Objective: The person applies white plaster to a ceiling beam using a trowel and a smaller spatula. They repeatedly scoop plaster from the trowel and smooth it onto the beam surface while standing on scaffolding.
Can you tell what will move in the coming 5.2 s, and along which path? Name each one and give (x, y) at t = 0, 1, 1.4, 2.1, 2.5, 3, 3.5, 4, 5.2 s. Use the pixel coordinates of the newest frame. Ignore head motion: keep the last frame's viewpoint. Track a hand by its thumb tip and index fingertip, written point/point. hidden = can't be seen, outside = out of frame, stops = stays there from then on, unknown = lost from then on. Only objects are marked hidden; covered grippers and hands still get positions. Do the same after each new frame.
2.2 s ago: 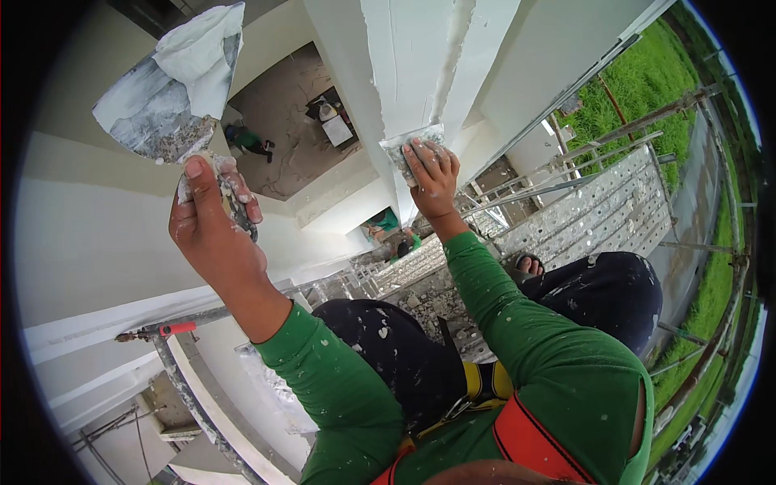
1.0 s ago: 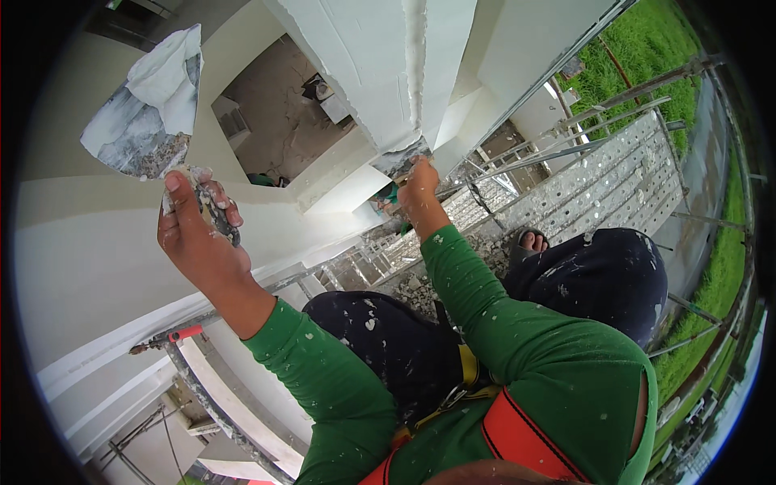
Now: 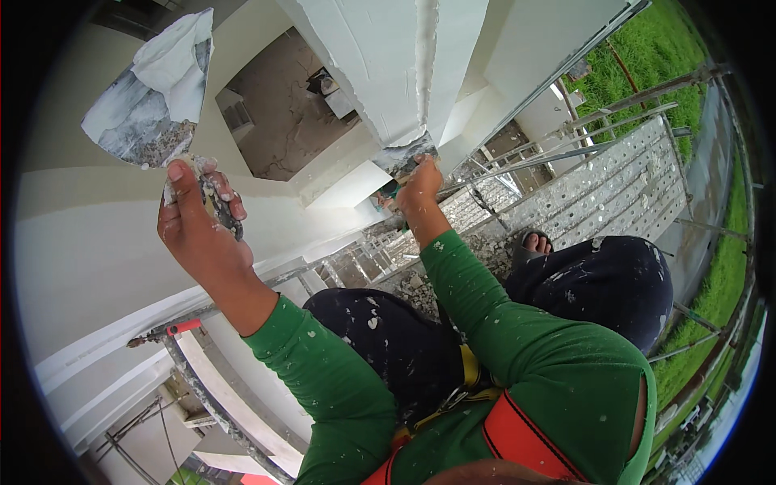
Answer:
wide metal trowel with handle: (161, 124) (155, 140) (155, 153) (196, 142) (98, 218) (126, 188) (132, 199) (127, 183) (173, 147)
rectangular metal scraper: (406, 158) (408, 150) (409, 174) (320, 160) (408, 167) (407, 143) (417, 87) (416, 163) hidden
left hand: (173, 162)/(206, 169) (169, 163)/(197, 168) (170, 174)/(197, 178) (172, 234)/(214, 199) (134, 243)/(172, 215) (140, 227)/(181, 200) (139, 240)/(174, 205) (143, 227)/(179, 199) (180, 184)/(214, 172)
right hand: (423, 155)/(416, 153) (421, 147)/(418, 147) (421, 164)/(416, 162) (350, 165)/(342, 156) (426, 167)/(417, 165) (414, 136)/(413, 134) (430, 78)/(421, 80) (424, 158)/(420, 156) unknown

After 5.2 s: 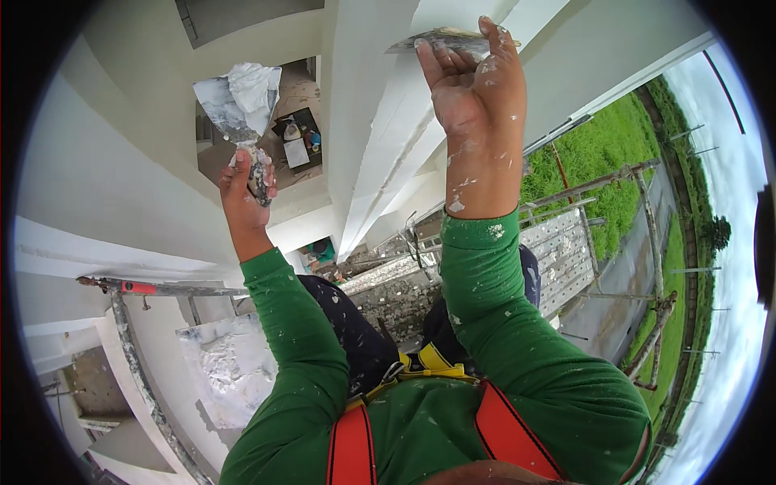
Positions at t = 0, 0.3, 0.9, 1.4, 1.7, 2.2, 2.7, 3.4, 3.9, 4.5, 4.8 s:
wide metal trowel with handle: (244, 124) (260, 123) (362, 108) (207, 128) (209, 128) (209, 135) (224, 130) (206, 162) (211, 176) (248, 177) (250, 171)
rectangular metal scraper: (449, 42) (491, 120) (436, 133) outside (449, 53) (400, 170) (500, 15) (374, 190) (360, 219) (369, 207) (374, 192)
left hand: (239, 152)/(259, 158) (252, 154)/(271, 159) (337, 159)/(362, 175) (212, 165)/(244, 158) (213, 166)/(244, 162) (210, 174)/(240, 174) (223, 166)/(252, 169) (208, 197)/(239, 202) (211, 211)/(240, 216) (239, 208)/(264, 211) (240, 202)/(264, 209)
right hand: (495, 41)/(470, 32) (507, 138)/(507, 132) (443, 156)/(429, 138) (478, 3)/outside (449, 79)/(440, 38) (405, 181)/(391, 160) (519, 5)/outside (378, 201)/(367, 187) (371, 229)/(368, 220) (375, 208)/(375, 208) (381, 188)/(378, 189)

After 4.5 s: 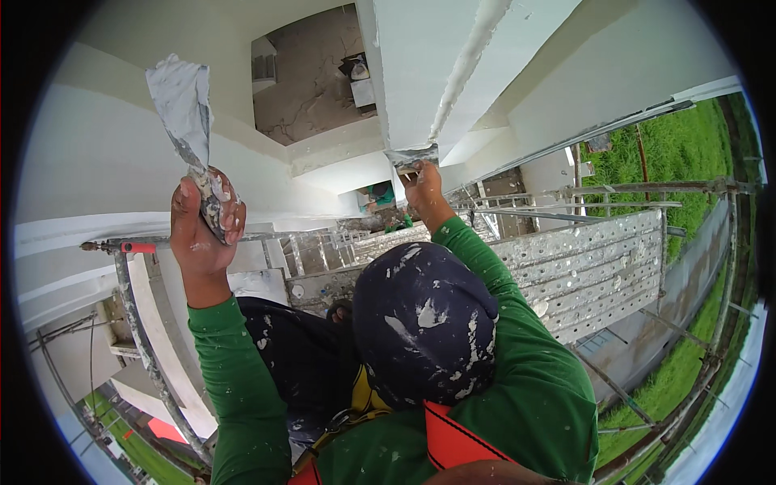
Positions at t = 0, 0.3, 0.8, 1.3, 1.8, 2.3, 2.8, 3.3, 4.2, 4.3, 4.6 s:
wide metal trowel with handle: (190, 139) (193, 131) (307, 106) (218, 79) (203, 87) (202, 95) (206, 93) (210, 92) stops
rectangular metal scraper: (412, 160) (414, 143) (527, 75) (475, 126) outside (547, 18) (539, 17) (483, 52) (491, 58) (480, 60) (523, 73)
left hand: (179, 183)/(216, 180) (180, 174)/(216, 178) (270, 157)/(295, 177) (205, 143)/(247, 148) (197, 140)/(234, 146) (198, 149)/(230, 153) (202, 141)/(235, 144) (202, 143)/(238, 144) (204, 149)/(235, 154) (205, 144)/(237, 149) (205, 145)/(243, 146)
right hand: (419, 162)/(419, 162) (422, 139)/(419, 140) (525, 122)/(529, 99) (483, 139)/(487, 118) outside (562, 53)/(577, 26) (537, 42)/(553, 16) (487, 73)/(500, 42) (495, 83)/(502, 59) (488, 81)/(492, 63) (525, 97)/(535, 75)

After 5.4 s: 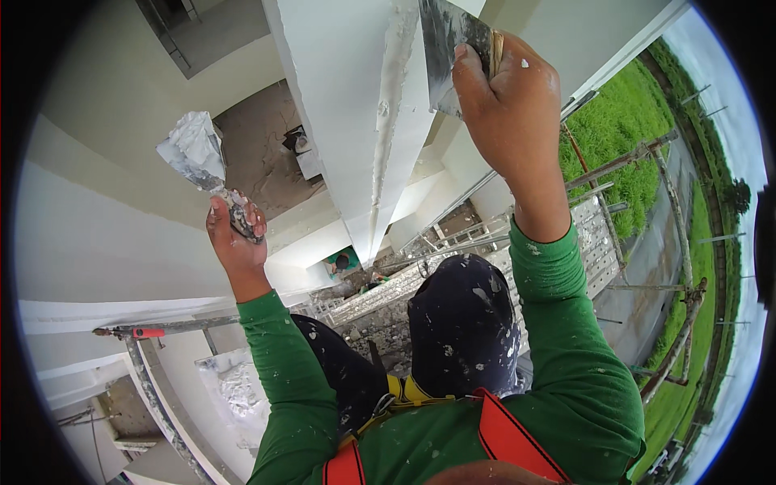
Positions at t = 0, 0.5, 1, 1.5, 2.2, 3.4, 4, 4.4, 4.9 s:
wide metal trowel with handle: (202, 167) (211, 149) (204, 164) (158, 207) (174, 188) (176, 189) (201, 177) (208, 173) (229, 153)
rectangular metal scraper: (458, 55) (375, 165) (278, 38) (322, 234) (346, 216) (339, 195) outside outside (374, 140)
left hand: (212, 202)/(236, 198) (218, 180)/(246, 178) (204, 194)/(235, 189) (162, 227)/(198, 214) (181, 221)/(218, 218) (185, 236)/(209, 227) (200, 214)/(226, 213) (204, 208)/(233, 209) (227, 194)/(249, 203)
right hand: (466, 61)/(475, 58) (387, 168)/(389, 152) (276, 40)/(266, 23) (330, 246)/(334, 244) (348, 230)/(353, 229) (339, 208)/(341, 205) (332, 9)/(343, 14) outside (398, 157)/(400, 126)

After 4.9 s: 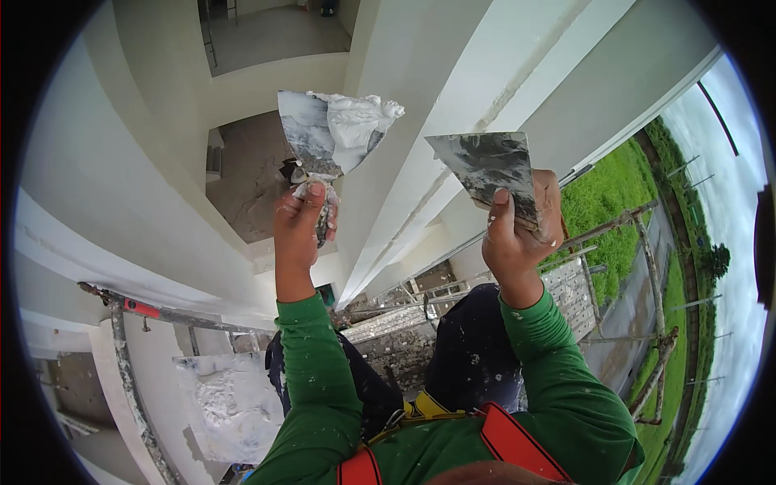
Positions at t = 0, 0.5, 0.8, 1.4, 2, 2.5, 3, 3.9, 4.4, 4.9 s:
wide metal trowel with handle: (327, 148) (403, 159) (397, 129) (248, 123) (272, 118) (271, 120) (266, 121) (279, 119) (285, 120) (277, 122)
rectangular metal scraper: (491, 172) (465, 186) (503, 176) (497, 135) (493, 81) (529, 91) (510, 81) (507, 50) (510, 48) (575, 17)
left hand: (317, 183)/(327, 199) (383, 197)/(392, 217) (389, 180)/(390, 204) (262, 167)/(287, 180) (293, 160)/(308, 177) (291, 161)/(308, 177) (288, 162)/(304, 178) (300, 159)/(311, 178) (302, 159)/(313, 177) (290, 160)/(306, 177)
right hand: (502, 187)/(513, 168) (476, 180)/(486, 147) (501, 209)/(504, 176) (492, 168)/(472, 142) (484, 132)/(457, 118) (518, 135)/(492, 117) (504, 109)/(487, 66) (501, 93)/(473, 81) (505, 89)/(475, 77) (570, 19)/outside

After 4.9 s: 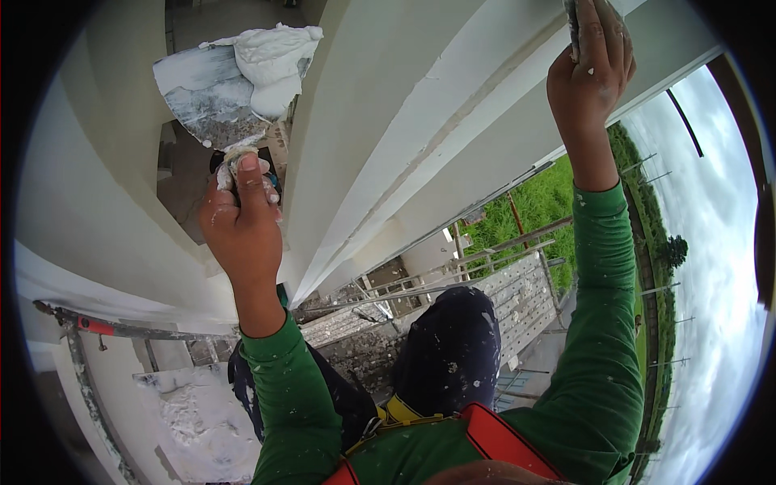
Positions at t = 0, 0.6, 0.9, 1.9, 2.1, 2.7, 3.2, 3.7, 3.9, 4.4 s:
wide metal trowel with handle: (236, 107) (248, 108) (249, 111) (265, 112) (273, 112) (270, 113) (257, 115) (147, 368) (178, 417) (265, 461)
rectangular metal scraper: (578, 22) (432, 155) (594, 10) outside outside (574, 2) (392, 182) (159, 338) (73, 418) (166, 408)
left hand: (249, 152)/(265, 172) (261, 154)/(275, 176) (264, 156)/(276, 172) (273, 155)/(285, 173) (280, 156)/(290, 172) (275, 161)/(287, 181) (292, 168)/(292, 174) (217, 378)/(193, 386) (222, 434)/(218, 435) (280, 462)/(288, 455)
right hand: (571, 22)/outside (439, 181)/(417, 152) (591, 44)/outside (551, 10)/outside (546, 6)/outside (594, 13)/outside (402, 203)/(390, 164) (196, 340)/(150, 353) unknown

